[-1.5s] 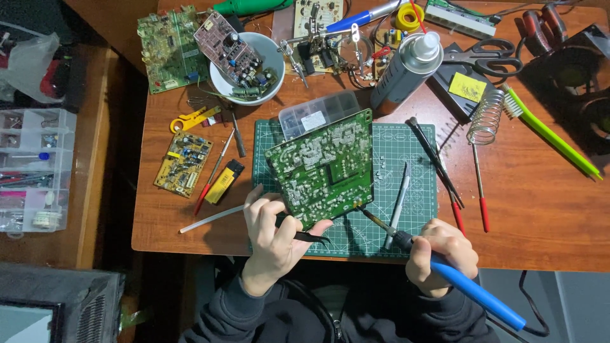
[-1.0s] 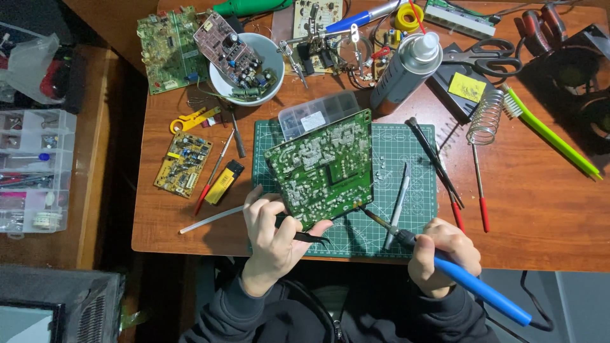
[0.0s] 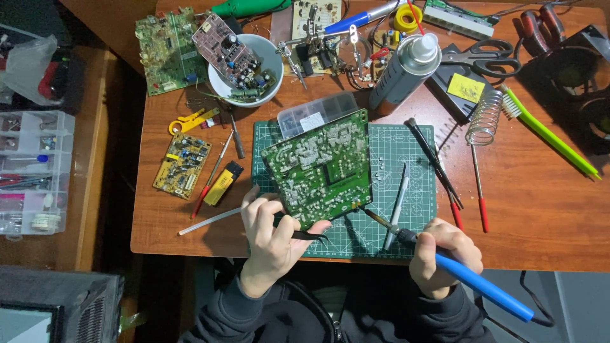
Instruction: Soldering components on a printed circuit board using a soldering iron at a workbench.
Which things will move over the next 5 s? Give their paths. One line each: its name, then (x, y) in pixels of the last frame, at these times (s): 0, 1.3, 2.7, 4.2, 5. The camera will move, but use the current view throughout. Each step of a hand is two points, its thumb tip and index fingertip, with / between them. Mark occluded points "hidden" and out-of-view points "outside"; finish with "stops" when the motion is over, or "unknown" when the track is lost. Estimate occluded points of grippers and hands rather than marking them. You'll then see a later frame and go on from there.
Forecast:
black curved tweezers: (300, 234) (290, 206) (288, 199) stops
left hand: (327, 225)/(291, 232) (325, 212)/(286, 213) (320, 205)/(283, 206) stops
right hand: (425, 232)/(429, 250) (427, 235)/(429, 248) (413, 234)/(415, 246) (414, 232)/(418, 245) (409, 233)/(414, 242)

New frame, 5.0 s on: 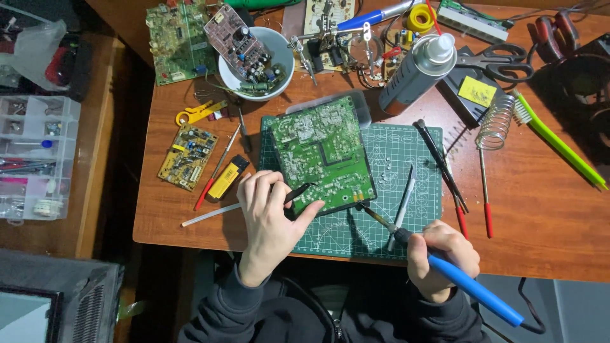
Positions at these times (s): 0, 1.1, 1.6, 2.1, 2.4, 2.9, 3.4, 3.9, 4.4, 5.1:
blue-handled soldering iron: (441, 266) (443, 269) (448, 269) (442, 242) (439, 256) (428, 248) (434, 255) (433, 252) (436, 255) (446, 262)
black curved tweezers: (293, 195) (293, 229) (287, 231) (291, 213) (289, 217) (295, 217) (285, 219) (278, 215) (277, 203) (288, 209)
left hand: (322, 202)/(287, 199) (318, 228)/(289, 233) (298, 234)/(288, 232) (305, 216)/(288, 215) (305, 218)/(289, 215) (311, 221)/(295, 213) (294, 213)/(291, 213) (284, 211)/(286, 204) (284, 208)/(277, 196) (312, 212)/(298, 187)
right hand: (415, 234)/(420, 244) (416, 240)/(420, 255) (424, 238)/(429, 254) (416, 211)/(420, 225) (423, 221)/(425, 240) (413, 214)/(410, 232) (418, 221)/(416, 234) (414, 220)/(416, 237) (420, 222)/(420, 237) (431, 227)/(428, 237)

